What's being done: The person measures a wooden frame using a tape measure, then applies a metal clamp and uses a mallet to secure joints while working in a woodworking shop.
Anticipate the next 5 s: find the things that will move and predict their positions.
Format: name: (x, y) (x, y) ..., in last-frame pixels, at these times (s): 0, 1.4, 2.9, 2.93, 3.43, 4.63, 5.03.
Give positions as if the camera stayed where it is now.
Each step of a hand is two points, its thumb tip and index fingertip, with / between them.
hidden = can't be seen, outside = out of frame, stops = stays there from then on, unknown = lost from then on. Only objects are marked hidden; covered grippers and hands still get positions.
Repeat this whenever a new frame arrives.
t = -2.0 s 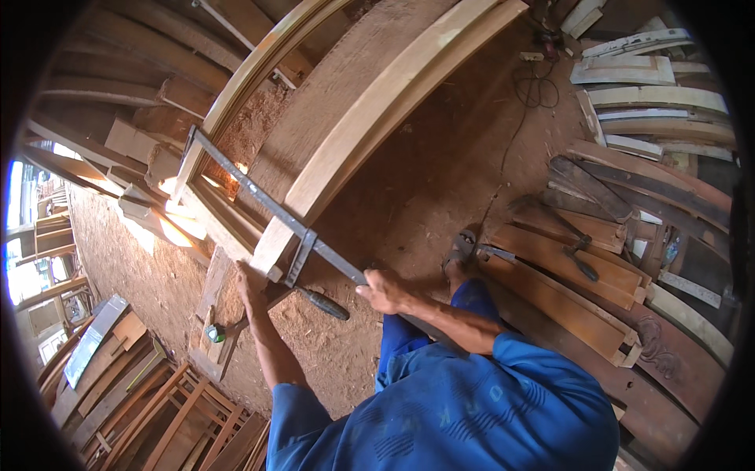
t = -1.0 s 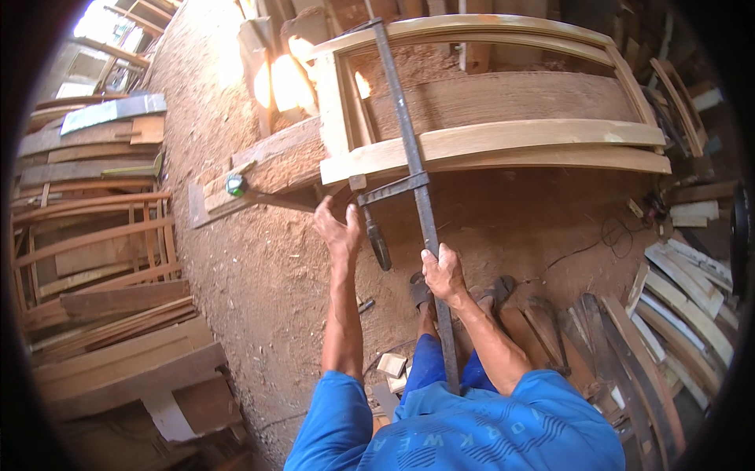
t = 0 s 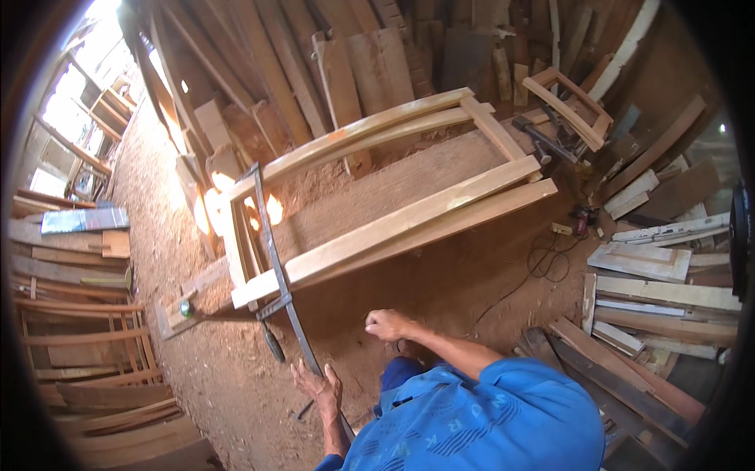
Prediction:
curved light wooden frame with orange stain: (395, 224) (395, 224) (395, 224) (395, 224) (395, 224) (395, 224) (429, 267)
long metal bar clamp: (289, 306) (172, 219) stops
heavy dark metal mallet: (543, 140) (523, 116) (209, 217) (209, 216) (209, 215) (193, 199) (173, 201)
left hand: (327, 369)/(302, 361) (416, 202)/(405, 197) (231, 223)/(231, 219) (231, 223)/(231, 219) (218, 218)/(220, 217) (235, 209)/(234, 226) (241, 212)/(230, 218)
right hand: (370, 327)/(371, 326) (536, 141)/(542, 141) (246, 221)/(249, 227) (246, 221)/(249, 227) (245, 228)/(251, 232) (230, 213)/(238, 207) (188, 197)/(185, 199)

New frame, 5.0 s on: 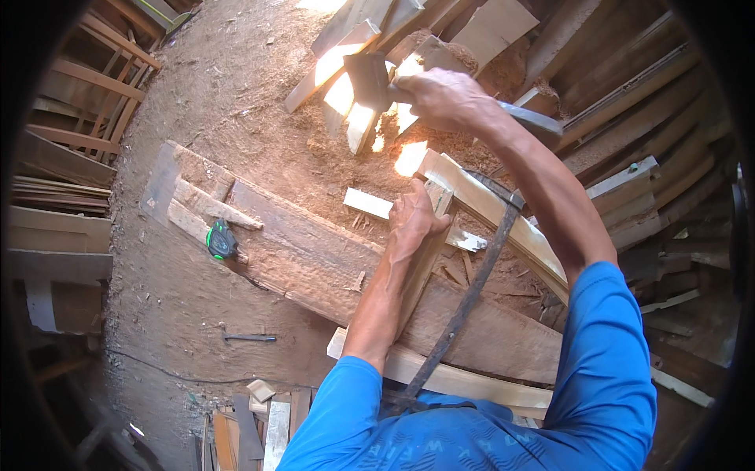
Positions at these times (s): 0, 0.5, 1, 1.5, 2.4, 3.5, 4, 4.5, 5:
curved light wooden frame with orange stain: (472, 384) (467, 385) (461, 383) (464, 385) (461, 375) (461, 384) (457, 384) (460, 392) (510, 419)
heavy dark metal mallet: (407, 92) (421, 119) (405, 100) (482, 149) (439, 277) (364, 286) (352, 285) (382, 279) (375, 293)
left hand: (447, 219)/(417, 191) (446, 220)/(414, 188) (447, 220)/(415, 191) (445, 219)/(412, 185) (348, 339)/(348, 321) (353, 338)/(352, 323) (352, 336)/(351, 324) (358, 316)/(348, 313) (355, 297)/(347, 304)
right hand: (419, 104)/(404, 91) (433, 128)/(420, 121) (408, 107)/(398, 100) (489, 171)/(485, 148) (440, 293)/(437, 262) (363, 293)/(363, 286) (358, 296)/(355, 288) (390, 299)/(393, 277) (371, 318)/(391, 304)

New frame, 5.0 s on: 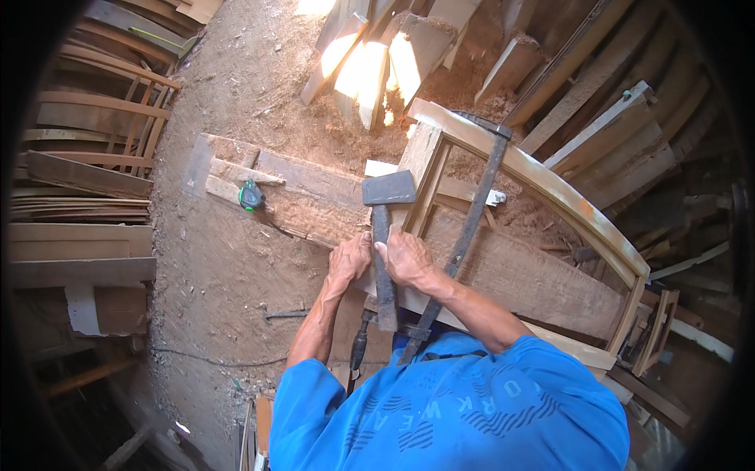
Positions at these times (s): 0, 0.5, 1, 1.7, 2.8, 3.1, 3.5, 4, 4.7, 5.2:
curved light wooden frame with orange stain: (519, 329) (519, 329) (519, 329) (510, 342) (467, 319) (466, 318) (470, 316) (476, 320) (493, 329) (493, 329)
heavy dark metal mallet: (382, 224) (384, 222) (524, 280) (522, 276) (352, 200) (355, 215) (357, 218) (403, 220) (523, 278) (529, 289)
left hand: (367, 233)/(363, 245) (361, 226)/(358, 235) (358, 223)/(354, 234) (323, 214)/(348, 239) (374, 260)/(371, 252) (375, 263)/(372, 256) (373, 260)/(371, 254) (372, 259)/(371, 253) (368, 225)/(364, 233) (378, 223)/(369, 227)
right hand: (380, 247)/(399, 235) (383, 229)/(392, 235) (520, 298)/(527, 293) (524, 294)/(533, 279) (381, 191)/(372, 192) (370, 207)/(371, 209) (370, 207)/(374, 211) (426, 231)/(422, 213) (522, 288)/(532, 277) (361, 349)/(377, 334)

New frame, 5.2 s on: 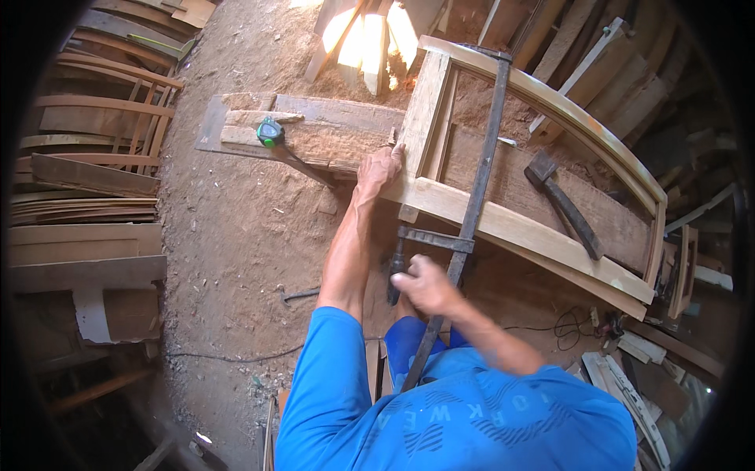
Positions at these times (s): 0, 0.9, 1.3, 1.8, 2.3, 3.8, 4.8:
curved light wooden frame with orange stain: (531, 240) (531, 240) (531, 240) (531, 236) (530, 233) (564, 257) (550, 249)
left hand: (400, 145)/(391, 157) (400, 143)/(393, 157) (398, 152)/(387, 158) (372, 157)/(384, 170) (391, 154)/(395, 162) (384, 159)/(389, 158) (376, 172)/(376, 179)
right hand: (398, 280)/(413, 266) (379, 264)/(388, 273) (385, 271)/(391, 268) (440, 261)/(474, 245) (450, 257)/(480, 241) (431, 283)/(448, 284) (450, 261)/(456, 257)

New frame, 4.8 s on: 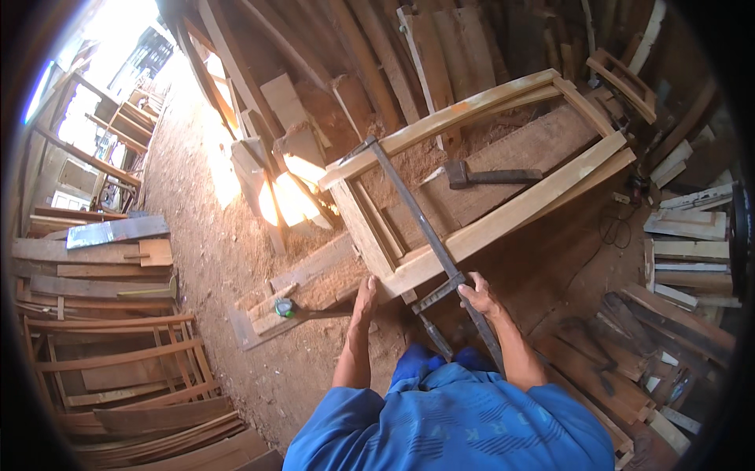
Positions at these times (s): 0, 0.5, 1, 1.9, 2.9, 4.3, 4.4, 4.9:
curved light wooden frame with orange stain: (513, 212) (530, 218) (555, 234) (564, 245) (570, 211) (453, 100) (455, 100) (435, 96)
long metal bar clamp: (446, 259) (466, 269) (482, 295) (518, 302) (535, 305) (410, 92) (416, 87) (405, 74)
left hand: (369, 278)/(376, 282) (400, 294)/(406, 300) (421, 324)/(421, 331) (435, 330)/(453, 345) (414, 314)/(436, 324) (319, 237)/(326, 221) (309, 235)/(315, 220) (316, 212)/(300, 182)
right hand: (460, 288)/(465, 282) (480, 296)/(491, 301) (497, 326)/(507, 324) (536, 350)/(557, 333) (653, 380)/(625, 344) outside outside outside

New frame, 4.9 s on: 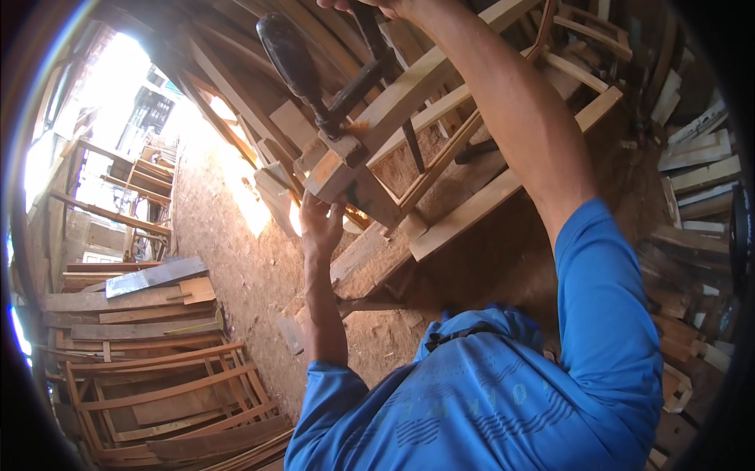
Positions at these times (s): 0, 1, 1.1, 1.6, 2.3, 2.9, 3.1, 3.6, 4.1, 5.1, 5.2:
curved light wooden frame with orange stain: (419, 82) (418, 75) (419, 76) (476, 28) (462, 28) (456, 44) (469, 59) (538, 130) (576, 181) (594, 199) (601, 200)
long metal bar clamp: (383, 65) (373, 63) (377, 57) (381, 60) (357, 68) (371, 74) (397, 91) (525, 178) (555, 249) (521, 267) (527, 269)
left hand: (344, 194)/(326, 174) (341, 195)/(331, 182) (346, 190)/(338, 181) (346, 189)/(334, 177) (327, 185)/(307, 171) (343, 193)/(325, 184) (358, 212)/(337, 200) (421, 285)/(433, 255) (455, 271)/(467, 274) (355, 170)/(342, 166) (353, 171)/(342, 167)
right hand: outside outside outside outside (307, 25)/(332, 7) (332, 32)/(342, 37) (360, 38)/(368, 23) (591, 181)/(581, 139) (611, 284)/(611, 257) (597, 311)/(592, 306) (599, 314)/(595, 309)

